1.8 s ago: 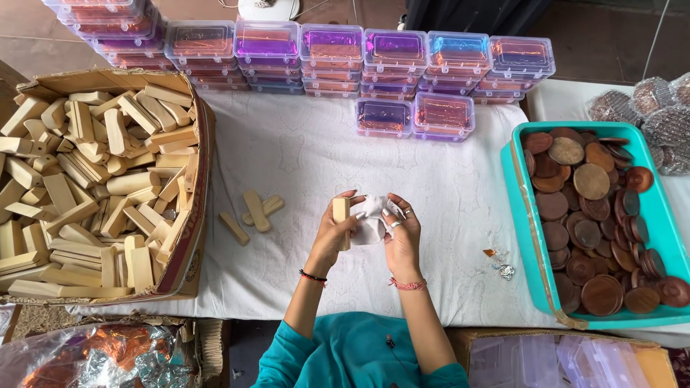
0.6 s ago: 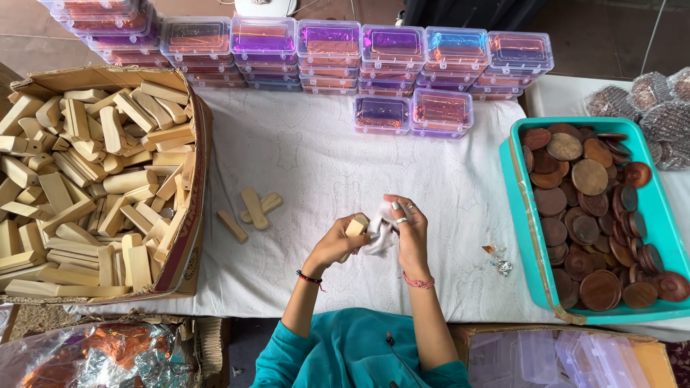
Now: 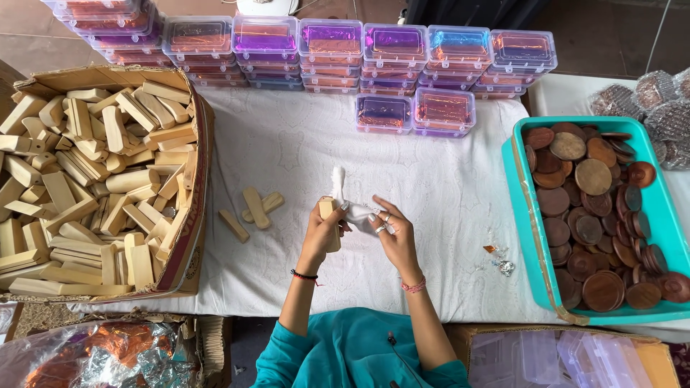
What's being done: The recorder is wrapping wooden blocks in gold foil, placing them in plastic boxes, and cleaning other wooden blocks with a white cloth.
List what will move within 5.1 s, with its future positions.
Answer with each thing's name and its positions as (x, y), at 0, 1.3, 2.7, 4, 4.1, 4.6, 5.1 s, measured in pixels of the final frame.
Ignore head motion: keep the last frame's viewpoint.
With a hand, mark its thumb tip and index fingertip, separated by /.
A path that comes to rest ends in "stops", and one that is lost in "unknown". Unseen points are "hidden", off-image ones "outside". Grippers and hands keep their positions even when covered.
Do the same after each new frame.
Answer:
white cloth: (356, 212) (359, 225) (372, 205) (346, 210) (365, 196) (352, 207) (351, 210)
pale wooden block: (330, 222) (328, 225) (343, 221) (343, 217) (350, 206) (343, 214) (333, 216)
left hand: (344, 206)/(343, 208) (348, 210)/(348, 215) (331, 205)/(342, 189) (328, 205)/(337, 184) (345, 209)/(345, 186) (335, 205)/(350, 189) (322, 200)/(338, 183)
right hand: (371, 218)/(367, 215) (363, 236)/(366, 215) (370, 212)/(376, 201) (336, 240)/(339, 212) (342, 229)/(355, 194) (338, 238)/(345, 201) (353, 222)/(352, 204)

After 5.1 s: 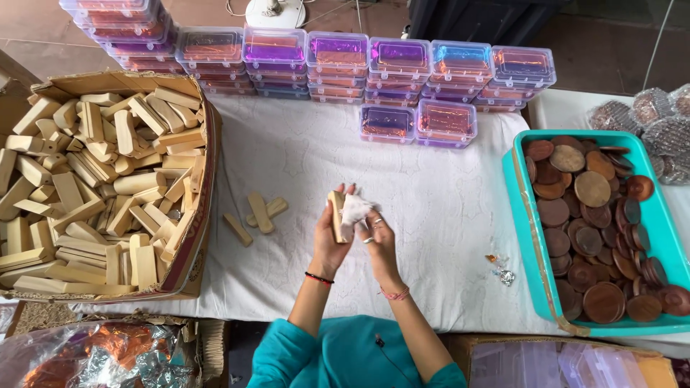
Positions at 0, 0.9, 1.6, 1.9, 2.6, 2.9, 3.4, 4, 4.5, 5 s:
white cloth: (357, 210) (367, 231) (367, 233) (351, 240) (371, 232) (354, 216) (363, 204) (367, 200) (381, 206) (376, 211)
pale wooden block: (339, 217) (340, 222) (337, 224) (345, 212) (349, 221) (351, 220) (357, 210) (368, 209) (380, 208) (383, 202)
left hand: (329, 201)/(344, 184) (351, 217)/(348, 207) (342, 213)/(330, 206) (342, 207)/(346, 196) (346, 214)/(344, 202) (343, 217)/(346, 207) (349, 212)/(358, 200) (358, 213)/(363, 198) (375, 224)/(371, 235) (372, 231)/(364, 243)
right hand: (358, 222)/(358, 205) (378, 223)/(377, 216) (384, 223)/(375, 220) (362, 235)/(353, 215) (378, 224)/(372, 219) (356, 223)/(349, 198) (358, 220)/(369, 190) (370, 210)/(378, 190) (396, 185)/(380, 180) (397, 193)/(382, 190)

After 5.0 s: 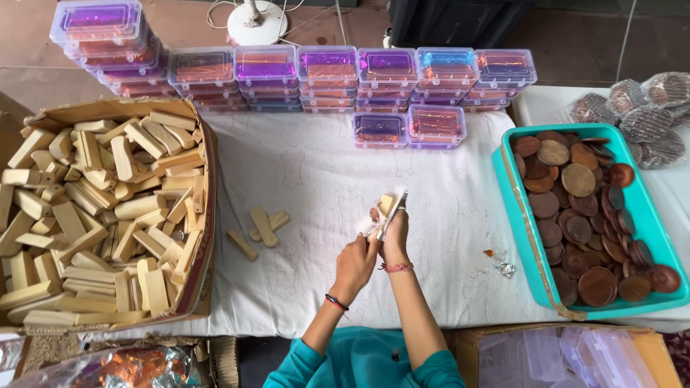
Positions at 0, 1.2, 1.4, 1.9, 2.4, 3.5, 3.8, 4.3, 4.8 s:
white cloth: (378, 218) (383, 217) (362, 217) (352, 227) (361, 210) (379, 190) (353, 216) (348, 230) (340, 216)
pale wooden block: (384, 209) (378, 209) (356, 203) (357, 219) (359, 234) (368, 205) (353, 194) (335, 215) hidden
left hand: (377, 238)/(369, 250) (372, 206)/(372, 181) (348, 207)/(348, 184) (353, 226)/(359, 214) (347, 227)/(344, 207) (355, 202)/(371, 223) (334, 207)/(355, 225) (332, 203)/(333, 189) (326, 207)/(340, 192)
right hand: (397, 199)/(382, 198) (385, 197)/(371, 196) (365, 210)/(359, 202) (363, 219)/(363, 201) (370, 194)/(363, 184) (389, 171)/(370, 176) (347, 208)/(347, 196) (355, 219)/(350, 229) (333, 236)/(326, 214)

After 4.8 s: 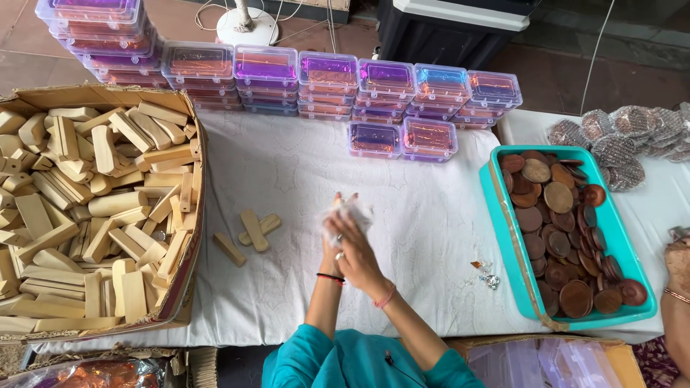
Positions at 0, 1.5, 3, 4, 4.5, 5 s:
white cloth: (347, 219) (334, 210) (352, 236) (453, 245) (347, 212) (347, 206)
pale wooden block: hidden (340, 230) (350, 220) (437, 230) (441, 235) (441, 235)
pale wooden block: (230, 249) (230, 249) (230, 249) (232, 239) (345, 224) hidden
left hand: (329, 209)/(343, 195) (333, 213)/(335, 195) (341, 213)/(342, 198) (239, 241)/(214, 226) (354, 209)/(356, 192) (347, 211)/(356, 201)
right hand: (339, 238)/(333, 216) (342, 236)/(334, 208) (355, 243)/(359, 227) (470, 238)/(460, 228) (355, 211)/(361, 185) (352, 196)/(361, 165)

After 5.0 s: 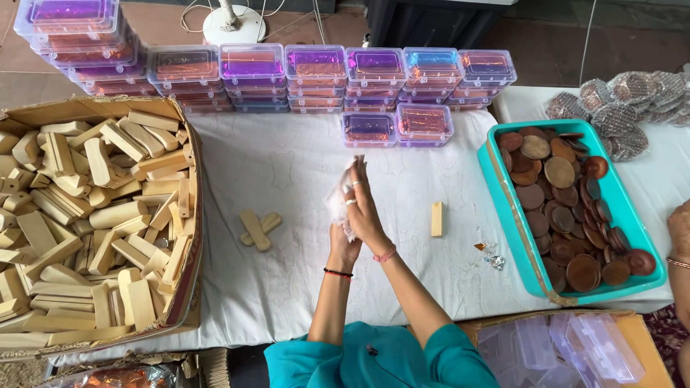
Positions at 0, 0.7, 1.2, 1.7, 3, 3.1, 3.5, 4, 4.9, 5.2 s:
white cloth: (341, 202) (326, 198) (372, 184) (371, 190) (374, 189) (381, 186) (349, 208) (356, 189) (329, 232) (331, 214)
pale wooden block: hidden hidden hidden (367, 213) (366, 215) (372, 216) (350, 195) hidden hidden hidden
left hand: (343, 206)/(351, 195) (325, 204)/(340, 193) (364, 208)/(363, 216) (359, 214)/(364, 230) (359, 206)/(357, 229) (364, 207)/(366, 238) (355, 212)/(356, 213) (353, 202)/(358, 221) (333, 202)/(349, 187) (336, 200)/(344, 189)
right hand: (345, 191)/(350, 159) (334, 211)/(340, 178) (384, 168)/(374, 169) (380, 177)/(380, 171) (386, 180)/(374, 176) (384, 180)/(369, 177) (364, 203)/(360, 189) (371, 178)/(357, 175) (339, 221)/(333, 195) (341, 208)/(346, 174)

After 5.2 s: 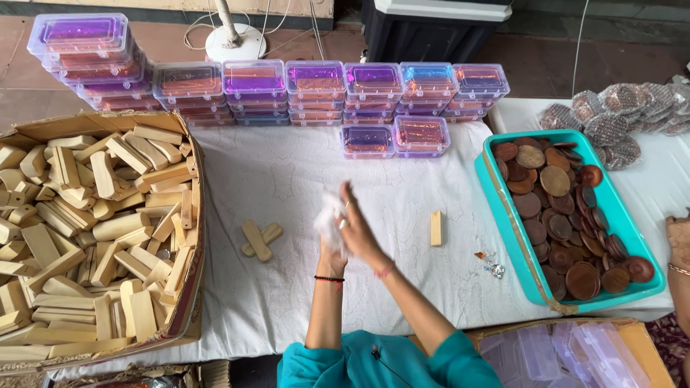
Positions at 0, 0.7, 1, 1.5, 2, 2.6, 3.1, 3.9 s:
white cloth: (330, 220) (375, 193) (350, 203) (334, 217) (320, 215) (341, 204) (361, 200) (355, 205)
pale wooden block: hidden (367, 216) hidden hidden hidden hidden hidden (352, 208)
left hand: (335, 206)/(342, 195) (361, 210)/(362, 237) (344, 213)/(351, 203) (336, 205)/(323, 184) (334, 212)/(332, 190) (347, 215)/(354, 203) (358, 214)/(364, 236) (335, 216)/(347, 232)
right hand: (340, 214)/(344, 180) (388, 177)/(375, 176) (362, 201)/(357, 191) (346, 224)/(346, 198) (326, 220)/(331, 188) (351, 194)/(352, 173) (387, 178)/(372, 182) (385, 192)/(376, 195)

